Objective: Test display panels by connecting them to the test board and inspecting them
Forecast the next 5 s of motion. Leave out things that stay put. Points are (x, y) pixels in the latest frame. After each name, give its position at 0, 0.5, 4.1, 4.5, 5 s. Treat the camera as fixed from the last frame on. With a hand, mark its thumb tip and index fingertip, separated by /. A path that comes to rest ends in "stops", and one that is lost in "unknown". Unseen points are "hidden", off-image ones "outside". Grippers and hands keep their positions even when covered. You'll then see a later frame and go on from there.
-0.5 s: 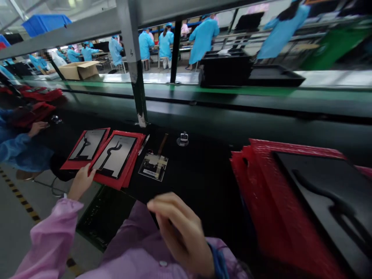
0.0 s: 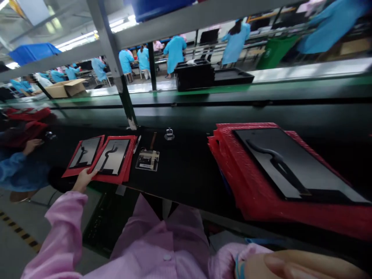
display panel with black flex cable: (85, 153) (85, 153) (167, 162) (181, 166) (182, 164)
red bubble-wrap sleeve: (83, 157) (83, 157) (170, 172) (185, 172) (183, 169)
left hand: (99, 167)/(94, 169) (95, 193)/(94, 194) unknown

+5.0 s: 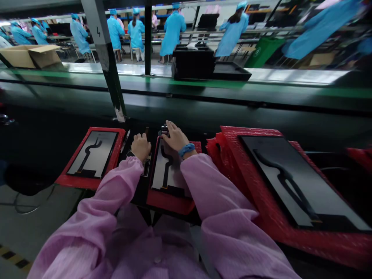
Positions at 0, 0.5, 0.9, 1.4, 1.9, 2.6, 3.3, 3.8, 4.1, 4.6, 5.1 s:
orange test board ribbon cable: (146, 133) (146, 129) (152, 133) (156, 141) (161, 150) (158, 148) (147, 141) stops
left hand: (152, 141)/(148, 135) (148, 135)/(142, 125) (157, 133)/(157, 139) (162, 144)/(162, 148) (160, 151)/(161, 153) (160, 149)/(159, 152) (167, 193)/(170, 190) (171, 191)/(168, 192) (172, 190)/(170, 191) (165, 191)/(168, 188) (163, 190)/(169, 187)
right hand: (164, 137)/(167, 123) (166, 151)/(172, 146) (164, 153)/(161, 156) (167, 155)/(168, 157) (167, 153)/(165, 152) (167, 153)/(167, 152) (173, 153)/(175, 156) (167, 168)/(173, 172) unknown

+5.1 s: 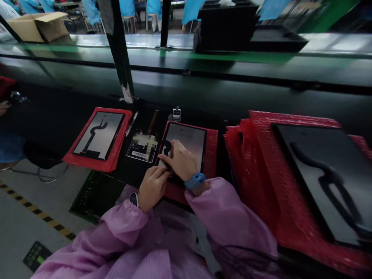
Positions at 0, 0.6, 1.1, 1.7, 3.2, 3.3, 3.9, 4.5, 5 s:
left hand: (166, 176)/(172, 173) (162, 154)/(168, 154) (162, 156)/(159, 159) (161, 158)/(163, 156) (164, 182)/(172, 173) (164, 182)/(171, 174) (165, 181)/(171, 175) (165, 182)/(169, 175) (170, 188)/(171, 178)
right hand: (160, 154)/(168, 146) (184, 140)/(183, 139) (178, 141)/(170, 138) (162, 148)/(164, 155) (169, 163)/(170, 162) (169, 164)/(170, 162) (184, 175)/(169, 166) (182, 178)/(169, 169) (186, 181)/(171, 173)

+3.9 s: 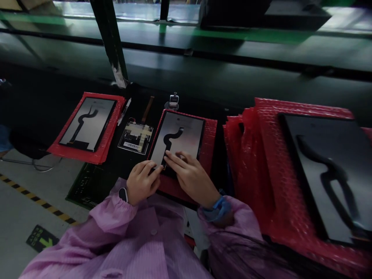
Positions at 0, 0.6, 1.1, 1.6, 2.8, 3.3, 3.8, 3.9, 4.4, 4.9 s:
left hand: (158, 174)/(163, 167) (157, 174)/(162, 167) (163, 180)/(164, 170) (163, 180)/(163, 171) (157, 180)/(162, 169) (154, 175)/(161, 165) (154, 170)/(162, 161) (154, 170)/(161, 161) (155, 174)/(161, 164) (151, 113)/(149, 101)
right hand: (177, 168)/(162, 158) (175, 170)/(162, 161) (179, 172)/(164, 165) (178, 174)/(165, 168) (175, 171)/(161, 163) (170, 168)/(158, 159) (169, 136)/(173, 123) (169, 132)/(178, 117) (163, 138)/(172, 122) (165, 139)/(177, 113)

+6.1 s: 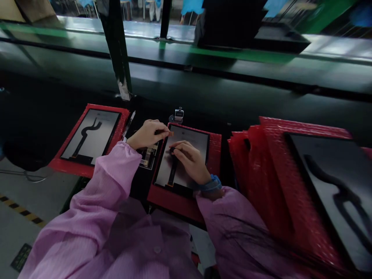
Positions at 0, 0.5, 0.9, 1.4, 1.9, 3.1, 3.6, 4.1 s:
orange test board ribbon cable: (164, 133) (170, 143) (170, 144) (172, 145) (172, 148) hidden hidden hidden
left hand: (169, 134)/(169, 137) (168, 143)/(167, 147) (168, 144)/(167, 149) (171, 146)/(167, 150) (171, 148)/(169, 153) (144, 156)/(145, 143) unknown
right hand: (174, 149)/(174, 156) (175, 148)/(175, 154) (174, 148)/(175, 155) (173, 147)/(175, 155) (173, 153)/(173, 156) (187, 177)/(195, 166) (186, 173)/(199, 162) (190, 179)/(197, 168)

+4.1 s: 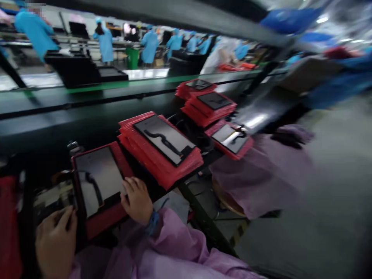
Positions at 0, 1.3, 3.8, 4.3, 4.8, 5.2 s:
display panel with black flex cable: (100, 180) (100, 180) hidden hidden (92, 182) (92, 182)
right hand: (122, 194)/(122, 181) (129, 201)/(129, 188) (65, 225)/(64, 167) (73, 212)/(55, 203) (110, 149)/(110, 140) (108, 144)/(109, 147)

